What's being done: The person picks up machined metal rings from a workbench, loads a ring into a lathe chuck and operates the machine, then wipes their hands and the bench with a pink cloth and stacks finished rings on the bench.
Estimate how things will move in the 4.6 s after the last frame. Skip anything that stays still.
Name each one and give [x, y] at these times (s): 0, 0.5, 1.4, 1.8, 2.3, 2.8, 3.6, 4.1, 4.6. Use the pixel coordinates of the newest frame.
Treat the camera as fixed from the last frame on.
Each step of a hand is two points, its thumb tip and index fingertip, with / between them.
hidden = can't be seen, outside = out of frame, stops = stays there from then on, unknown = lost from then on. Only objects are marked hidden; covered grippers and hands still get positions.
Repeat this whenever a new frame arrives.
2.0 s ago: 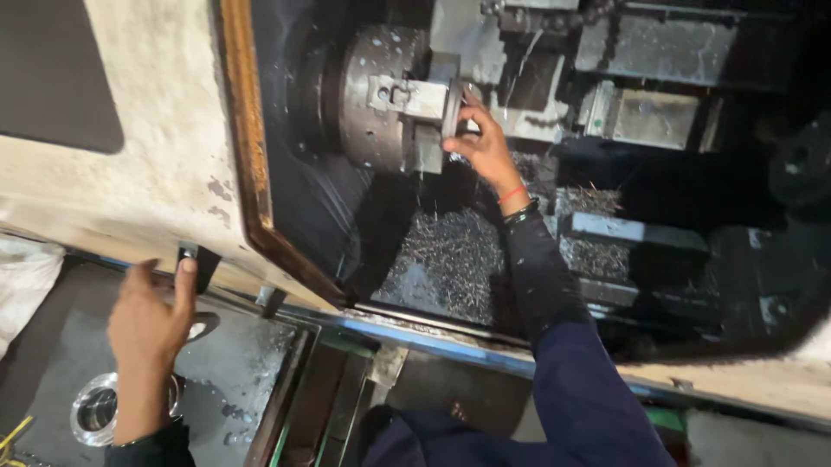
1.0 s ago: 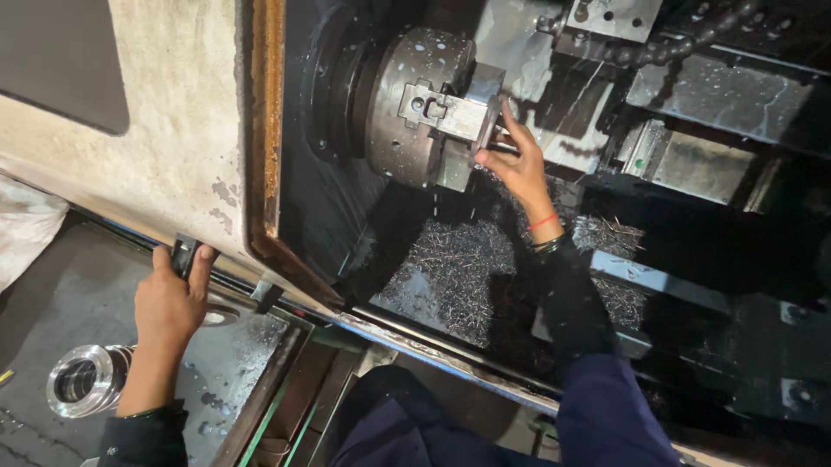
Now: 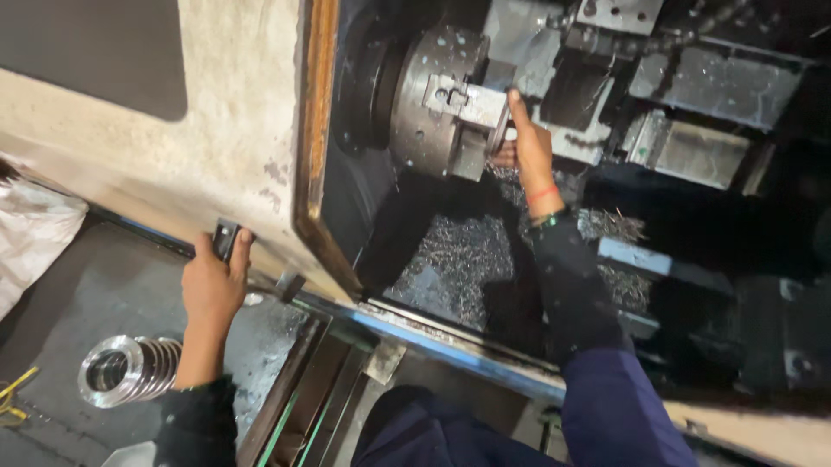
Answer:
cream sliding lathe door: [201, 136] [204, 157] [499, 266] [605, 278] [564, 331] [536, 282] [442, 250] stops
dull grey metal ring: [500, 126] [489, 159] hidden hidden hidden hidden hidden hidden hidden
shiny machined metal ring: [249, 297] [251, 337] outside outside outside outside outside outside outside
left hand: [248, 234]/[223, 247] [201, 268]/[229, 280] [610, 459]/[587, 461] [640, 462]/[619, 466] outside/[589, 463] outside outside/[428, 465] outside outside
right hand: [515, 87]/[497, 124] [505, 308]/[545, 264] unknown

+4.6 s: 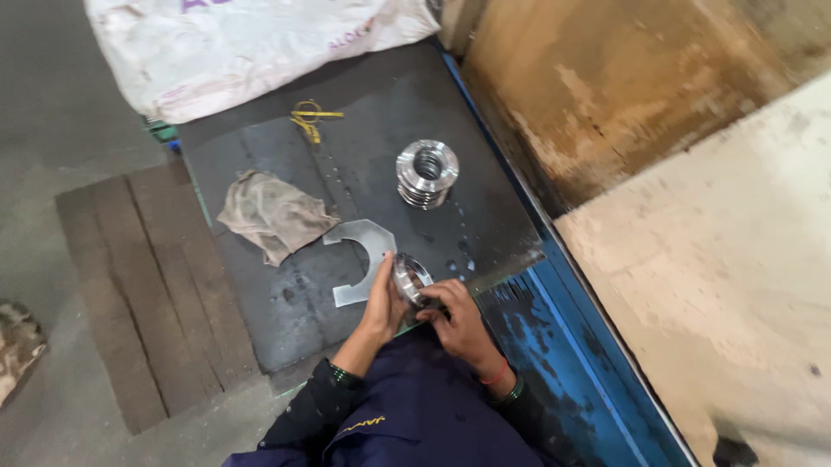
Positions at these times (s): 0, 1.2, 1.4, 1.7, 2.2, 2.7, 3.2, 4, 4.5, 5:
shiny machined metal ring: [413, 280] [304, 295] [304, 290] [304, 284] [339, 276] [338, 271] [340, 276] [370, 298] [365, 305] [332, 308]
C-shaped metal gauge plate: [370, 253] [374, 255] [377, 258] [391, 261] [416, 257] [424, 248] [429, 264] [418, 296] [397, 291] [383, 288]
left hand: [384, 255]/[406, 257] [271, 277]/[304, 270] [270, 274]/[302, 267] [268, 268]/[301, 257] [300, 253]/[347, 243] [300, 244]/[352, 239] [299, 248]/[357, 241] [340, 262]/[389, 267] [345, 273]/[379, 280] [312, 281]/[334, 280]
right hand: [422, 316]/[421, 294] [371, 263]/[389, 216] [370, 260]/[390, 233] [389, 245]/[405, 236] [427, 234]/[425, 235] [427, 225]/[417, 223] [439, 245]/[428, 241] [440, 272]/[436, 268] [386, 305]/[410, 272] [365, 283]/[402, 261]

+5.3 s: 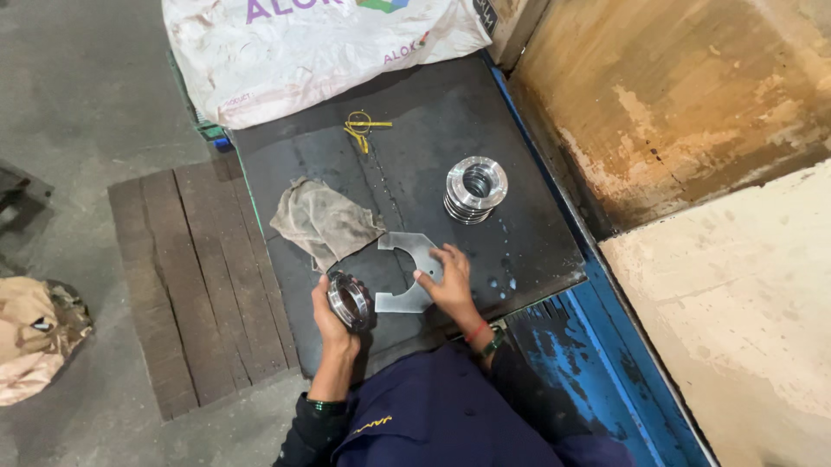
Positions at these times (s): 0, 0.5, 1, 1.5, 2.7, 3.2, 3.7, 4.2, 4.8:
shiny machined metal ring: [349, 301] [398, 270] [474, 173] [472, 177] [482, 191] [482, 191] hidden hidden hidden
grey-beige rag: [325, 223] [325, 223] [325, 223] [325, 223] [305, 204] [360, 212] hidden hidden hidden
left hand: [321, 277]/[344, 273] [364, 255]/[396, 251] [381, 272]/[383, 262] [385, 271]/[386, 261] [366, 209]/[322, 181] [567, 346]/[570, 322] outside outside outside
right hand: [410, 272]/[426, 248] [426, 299]/[419, 278] [461, 203]/[469, 185] [457, 208]/[466, 189] [504, 345]/[512, 333] [567, 426]/[578, 419] outside outside outside

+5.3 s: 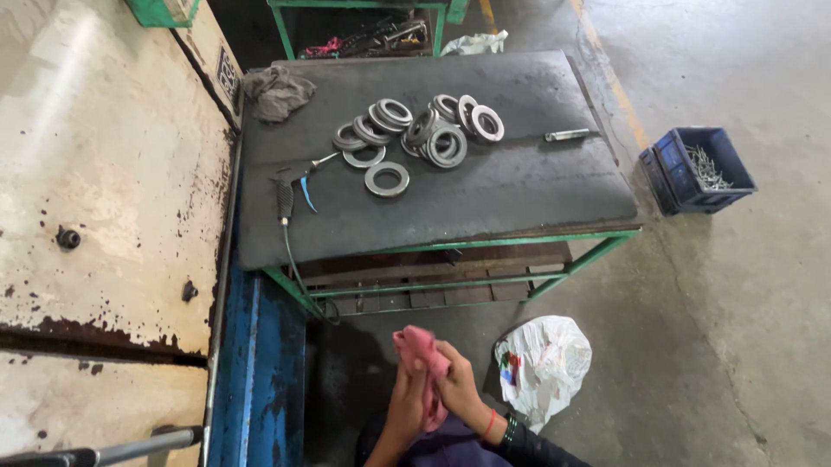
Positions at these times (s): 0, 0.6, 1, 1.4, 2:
pink cloth: [422, 367] [527, 418] outside outside outside
left hand: [418, 366]/[411, 337] [541, 454]/[517, 411] outside outside outside
right hand: [430, 363]/[425, 344] [511, 409]/[506, 391] outside/[543, 439] outside outside

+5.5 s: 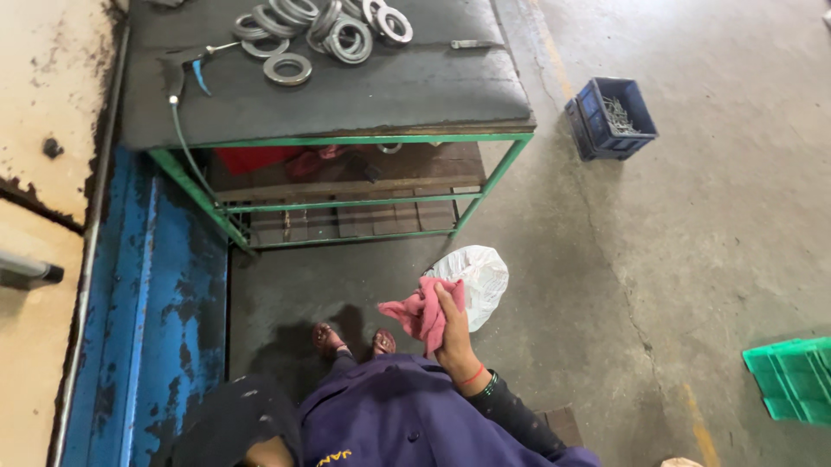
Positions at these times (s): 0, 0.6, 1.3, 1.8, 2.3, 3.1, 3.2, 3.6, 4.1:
right hand: [441, 288]/[432, 281] [441, 288]/[430, 282] [430, 295]/[417, 283] [404, 319]/[403, 317] [399, 328]/[402, 309] [409, 311]/[408, 309] [410, 309]/[407, 310] [420, 302]/[410, 304] [426, 295]/[417, 293]

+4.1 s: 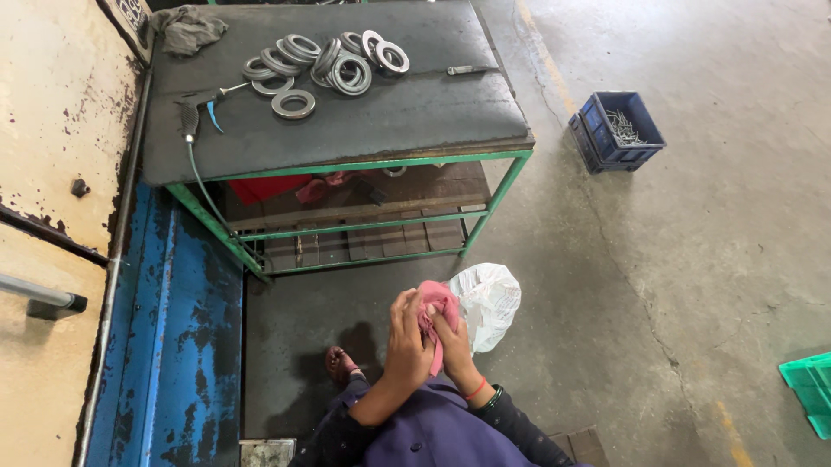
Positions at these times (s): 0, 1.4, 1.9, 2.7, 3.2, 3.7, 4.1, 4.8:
pink cloth: [436, 318] [442, 328] [448, 324] [441, 330] stops
left hand: [430, 329]/[418, 292] [424, 323]/[430, 305] [434, 322]/[442, 292] [434, 322]/[438, 304] stops
right hand: [432, 310]/[423, 307] [442, 309]/[434, 312] [444, 309]/[434, 307] [434, 319]/[429, 318] stops

